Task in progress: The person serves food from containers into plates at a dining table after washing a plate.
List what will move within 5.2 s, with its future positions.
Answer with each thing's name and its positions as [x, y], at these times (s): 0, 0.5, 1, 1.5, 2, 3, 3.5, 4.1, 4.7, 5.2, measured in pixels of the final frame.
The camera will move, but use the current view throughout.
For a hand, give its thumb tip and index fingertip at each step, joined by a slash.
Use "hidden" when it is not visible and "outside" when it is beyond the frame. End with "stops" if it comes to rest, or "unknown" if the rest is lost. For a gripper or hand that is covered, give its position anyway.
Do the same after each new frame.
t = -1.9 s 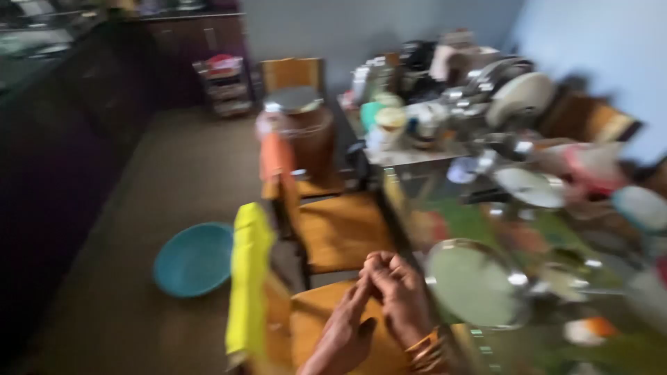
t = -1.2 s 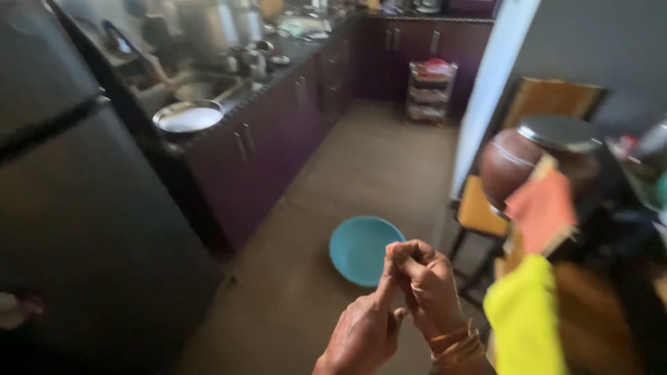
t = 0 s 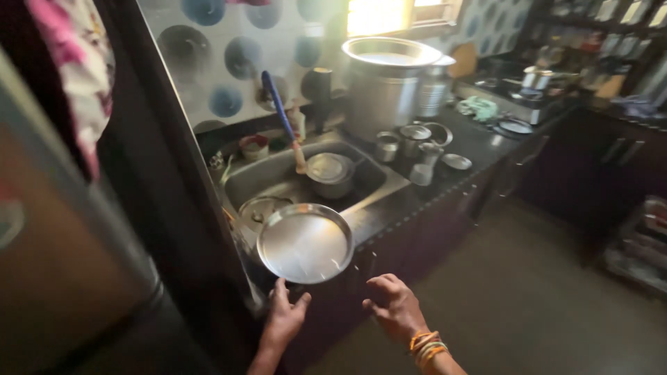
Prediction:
round steel plate: [305, 244] [307, 207] [320, 149] [333, 106] [330, 99] [335, 102] [325, 103] stops
left hand: [307, 293]/[283, 278] [288, 243]/[292, 236] [293, 150]/[294, 146] [331, 82]/[326, 79] [334, 84]/[326, 83] [333, 77]/[342, 64] [304, 108]/[295, 120] [294, 110]/[289, 116] stops
right hand: [366, 303]/[369, 281] [346, 228]/[340, 223] [340, 149]/[342, 145] [351, 94]/[349, 97] [334, 103]/[332, 99] [346, 107]/[345, 109] [350, 88]/[349, 84] stops

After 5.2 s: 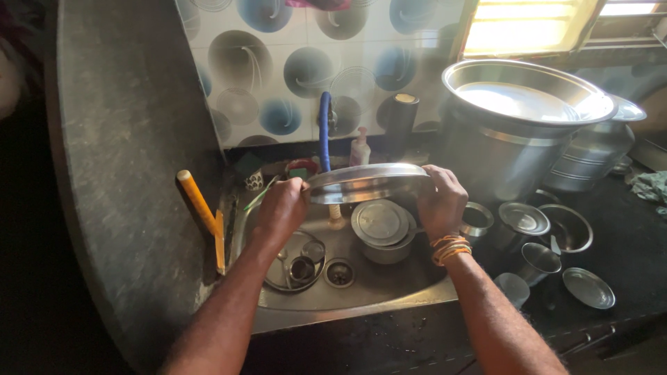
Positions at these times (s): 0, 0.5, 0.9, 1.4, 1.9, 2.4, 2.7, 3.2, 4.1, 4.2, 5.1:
round steel plate: [368, 183] [367, 193] [370, 199] [370, 198] [366, 203] [363, 211] [360, 212] [351, 231] [336, 239] [340, 235] [367, 196]
left hand: [307, 186]/[305, 191] [303, 191]/[303, 191] [306, 195]/[304, 195] [307, 193]/[302, 196] [308, 202]/[304, 209] [307, 206]/[303, 221] [306, 208]/[302, 226] [303, 221]/[294, 246] [285, 226]/[282, 249] [292, 222]/[286, 243] [299, 202]/[301, 198]
right hand: [424, 177]/[424, 167] [424, 200]/[425, 183] [424, 200]/[423, 189] [415, 200]/[422, 189] [415, 194]/[420, 201] [411, 198]/[415, 200] [408, 199]/[412, 200] [404, 214]/[407, 210] [385, 237]/[386, 235] [389, 238]/[387, 235] [415, 193]/[416, 184]

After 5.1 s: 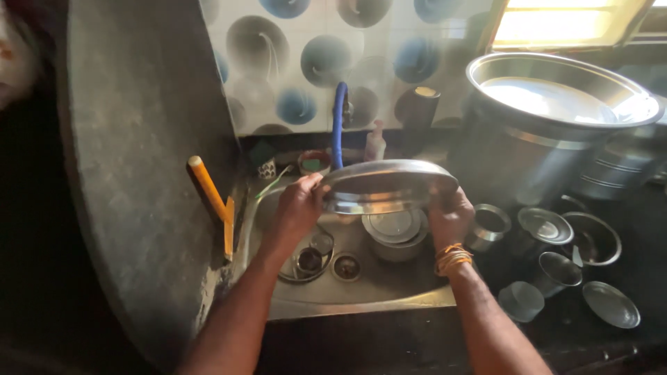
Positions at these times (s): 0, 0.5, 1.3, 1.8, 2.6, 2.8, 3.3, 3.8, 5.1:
round steel plate: [388, 186] [341, 212] outside hidden hidden hidden hidden hidden hidden
left hand: [322, 185]/[323, 182] [281, 220]/[282, 222] outside unknown
right hand: [435, 189]/[437, 181] [402, 203]/[410, 196] outside unknown

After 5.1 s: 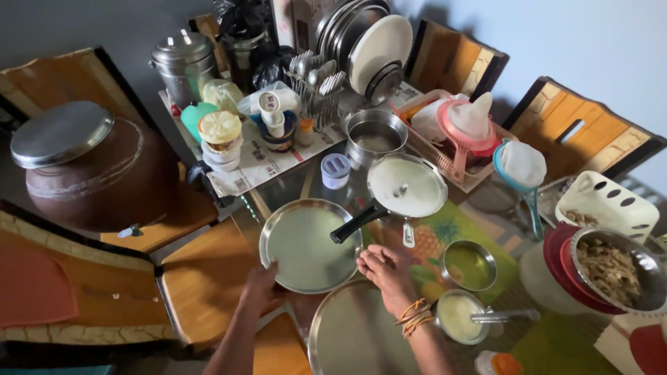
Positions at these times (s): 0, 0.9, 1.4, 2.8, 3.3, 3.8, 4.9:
pressure cooker lid with black handle: [406, 186] [406, 186] [406, 186] [366, 149] [302, 187] [323, 228] [394, 184]
steel serving spoon: [407, 231] [407, 231] [407, 231] [415, 195] [417, 193] [402, 213] [484, 197]
left hand: [276, 259]/[282, 269] [379, 296]/[367, 284] [423, 280]/[401, 251] [341, 202]/[325, 190] [278, 242]/[262, 233] [287, 293]/[278, 277] [354, 241]/[344, 225]
right hand: [367, 253]/[363, 254] [374, 228]/[369, 232] [367, 212]/[368, 220] [416, 222]/[417, 231] [432, 217]/[432, 223] [437, 257]/[437, 253] [507, 246]/[506, 249]

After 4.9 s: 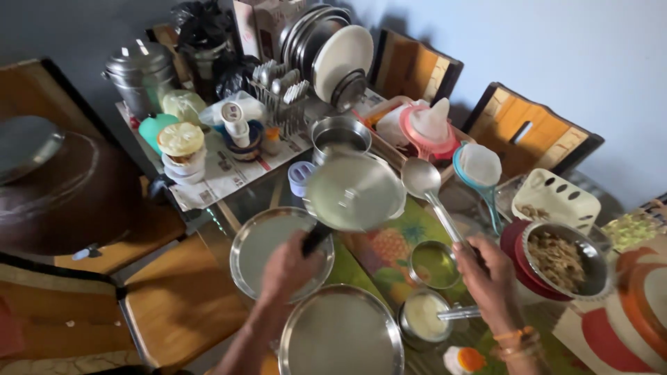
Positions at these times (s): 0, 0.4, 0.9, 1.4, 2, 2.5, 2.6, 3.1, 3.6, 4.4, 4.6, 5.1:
pressure cooker lid with black handle: [352, 192] [398, 209] [441, 243] [439, 250] [431, 257] [437, 265] stops
steel serving spoon: [435, 202] [492, 191] [503, 232] [488, 230] [420, 204] [376, 189] [371, 191] [368, 186] [353, 182] [373, 208] stops
left hand: [316, 250]/[306, 234] [348, 257]/[342, 234] [392, 269]/[392, 255] [389, 273]/[390, 259] [379, 266]/[377, 251] [343, 226]/[341, 210] [337, 226]/[333, 208] [340, 229]/[337, 208] [347, 225]/[341, 208] [348, 228]/[343, 209] stops
right hand: [457, 248]/[456, 251] [505, 241]/[500, 248] [518, 281]/[514, 284] [503, 277]/[498, 284] [437, 240]/[439, 245] [394, 207]/[397, 207] [388, 205]/[392, 206] [378, 189]/[383, 196] [356, 191]/[356, 192] [385, 213]/[387, 216] [386, 214]/[395, 218] [391, 219]/[390, 216]

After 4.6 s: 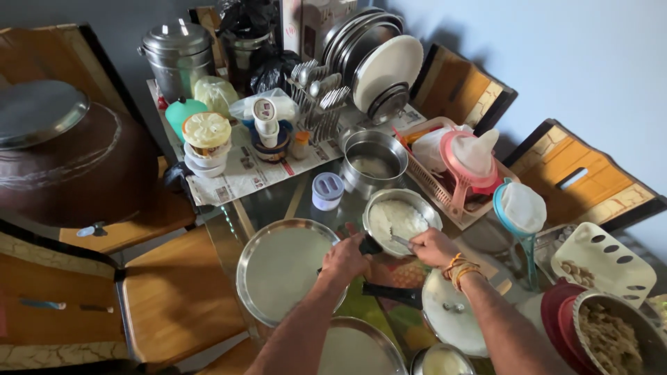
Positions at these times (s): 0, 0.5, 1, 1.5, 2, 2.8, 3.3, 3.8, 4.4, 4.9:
steel serving spoon: [400, 240] [400, 239] [411, 228] [302, 274] [296, 295] [297, 278] [272, 267] [287, 269] [294, 280] [292, 268]
left hand: [370, 259]/[366, 236] [368, 262]/[362, 239] [359, 269]/[343, 251] [260, 286]/[262, 257] [262, 311]/[265, 287] [261, 317]/[267, 285] [259, 315]/[258, 293] stops
right hand: [410, 246]/[419, 252] [415, 253]/[414, 248] [429, 246]/[429, 238] [313, 295]/[319, 297] [310, 317]/[312, 306] [309, 328]/[308, 316] [288, 304]/[286, 283] [301, 317]/[298, 304] [307, 313]/[304, 303] [303, 322]/[304, 295]

